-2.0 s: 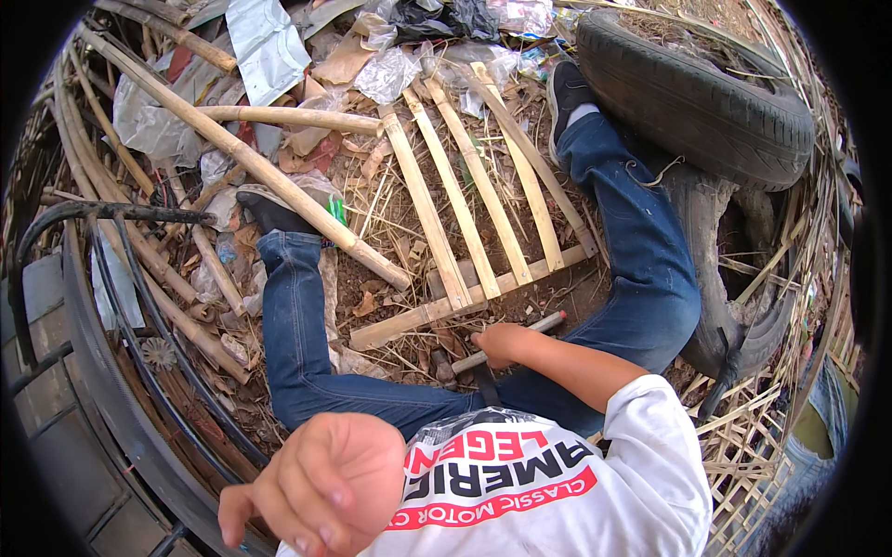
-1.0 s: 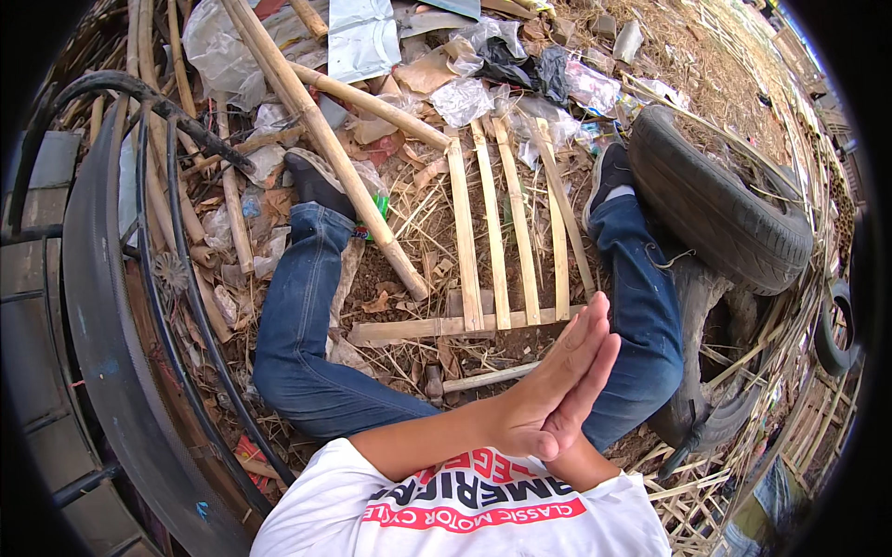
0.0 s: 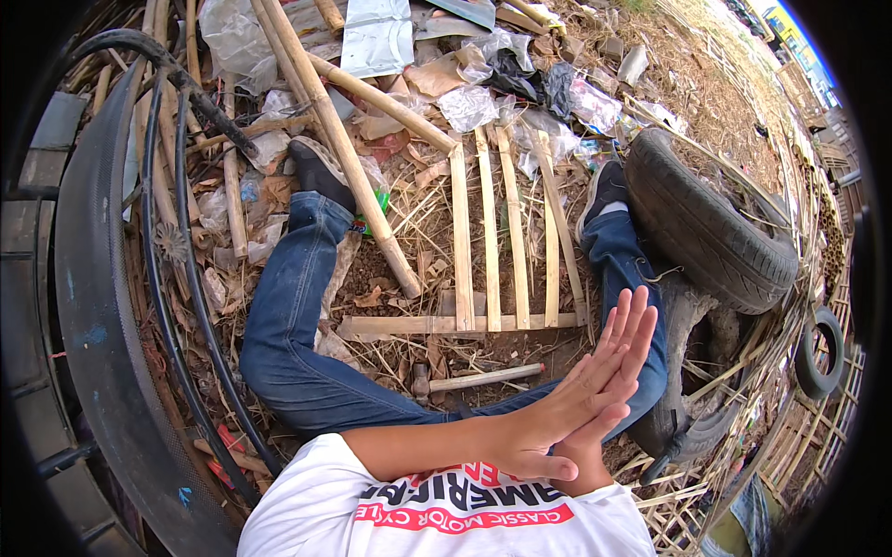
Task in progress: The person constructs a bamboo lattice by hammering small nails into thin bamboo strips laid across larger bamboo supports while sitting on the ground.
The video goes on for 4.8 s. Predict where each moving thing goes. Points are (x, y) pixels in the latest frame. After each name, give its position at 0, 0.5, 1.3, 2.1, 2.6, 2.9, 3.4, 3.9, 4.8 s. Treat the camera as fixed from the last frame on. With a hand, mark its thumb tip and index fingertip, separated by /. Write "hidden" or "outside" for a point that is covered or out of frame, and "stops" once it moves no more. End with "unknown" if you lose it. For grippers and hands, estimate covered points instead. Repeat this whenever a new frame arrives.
left hand: (568, 475)/(638, 389) (575, 443)/(621, 340) (420, 297)/(408, 312) (450, 311)/(433, 284) (444, 344)/(450, 290) (443, 346)/(441, 292) (435, 347)/(434, 293) (432, 348)/(433, 288) (416, 332)/(398, 324)
right hand: (634, 404)/(649, 303) (522, 442)/(558, 338) (491, 335)/(509, 331) (510, 327)/(524, 326) (510, 319)/(510, 318) (504, 321)/(507, 318) (513, 320)/(518, 316) (507, 319)/(517, 316) (515, 316)/(527, 310)

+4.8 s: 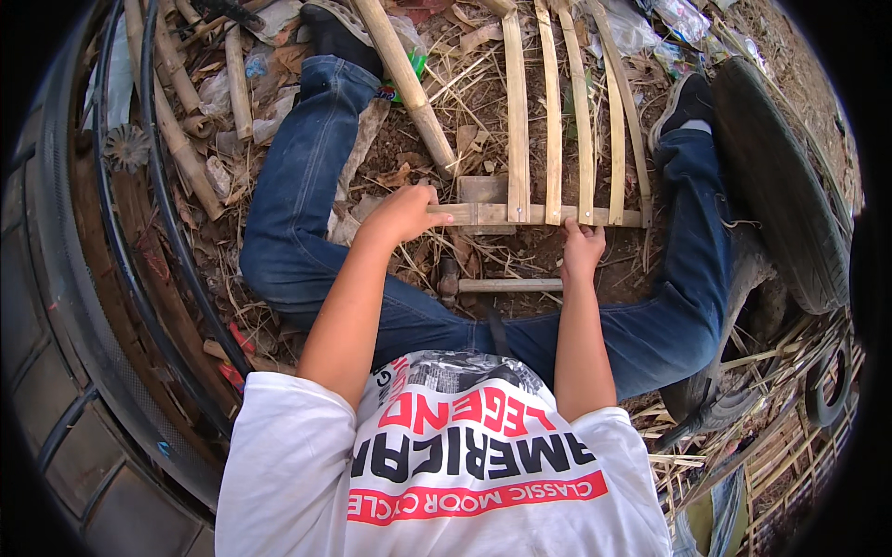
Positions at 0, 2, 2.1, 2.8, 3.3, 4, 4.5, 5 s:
bamboo lattice of slats on a crosspiece: (555, 136) (543, 118) stops
left hand: (450, 221)/(429, 208) (431, 194)/(412, 194) (432, 197)/(413, 197) (437, 207)/(417, 208) (437, 205)/(409, 191) (441, 206)/(401, 199) (440, 174)/(414, 146) (427, 159)/(421, 124)
right hand: (568, 217)/(582, 212) (548, 216)/(569, 204) (548, 216)/(569, 205) (550, 218)/(570, 210) (541, 221)/(572, 213) (506, 260)/(516, 245) (491, 297)/(499, 274) (744, 364)/(758, 362)

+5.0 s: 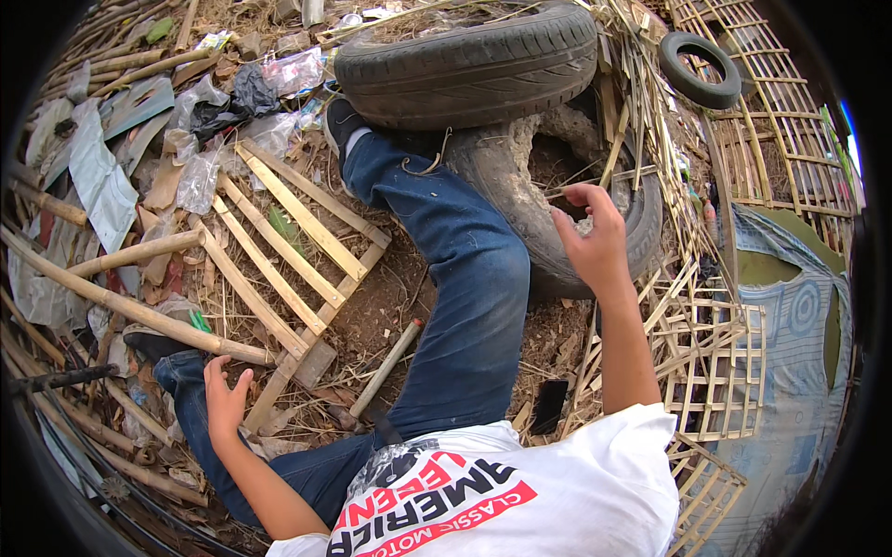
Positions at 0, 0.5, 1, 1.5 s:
left hand: (245, 375)/(226, 359) (235, 381)/(215, 361) (236, 370)/(215, 348) (239, 362)/(219, 337)
right hand: (553, 217)/(564, 196) (633, 189)/(644, 188) (625, 176)/(640, 174) (661, 176)/(653, 187)

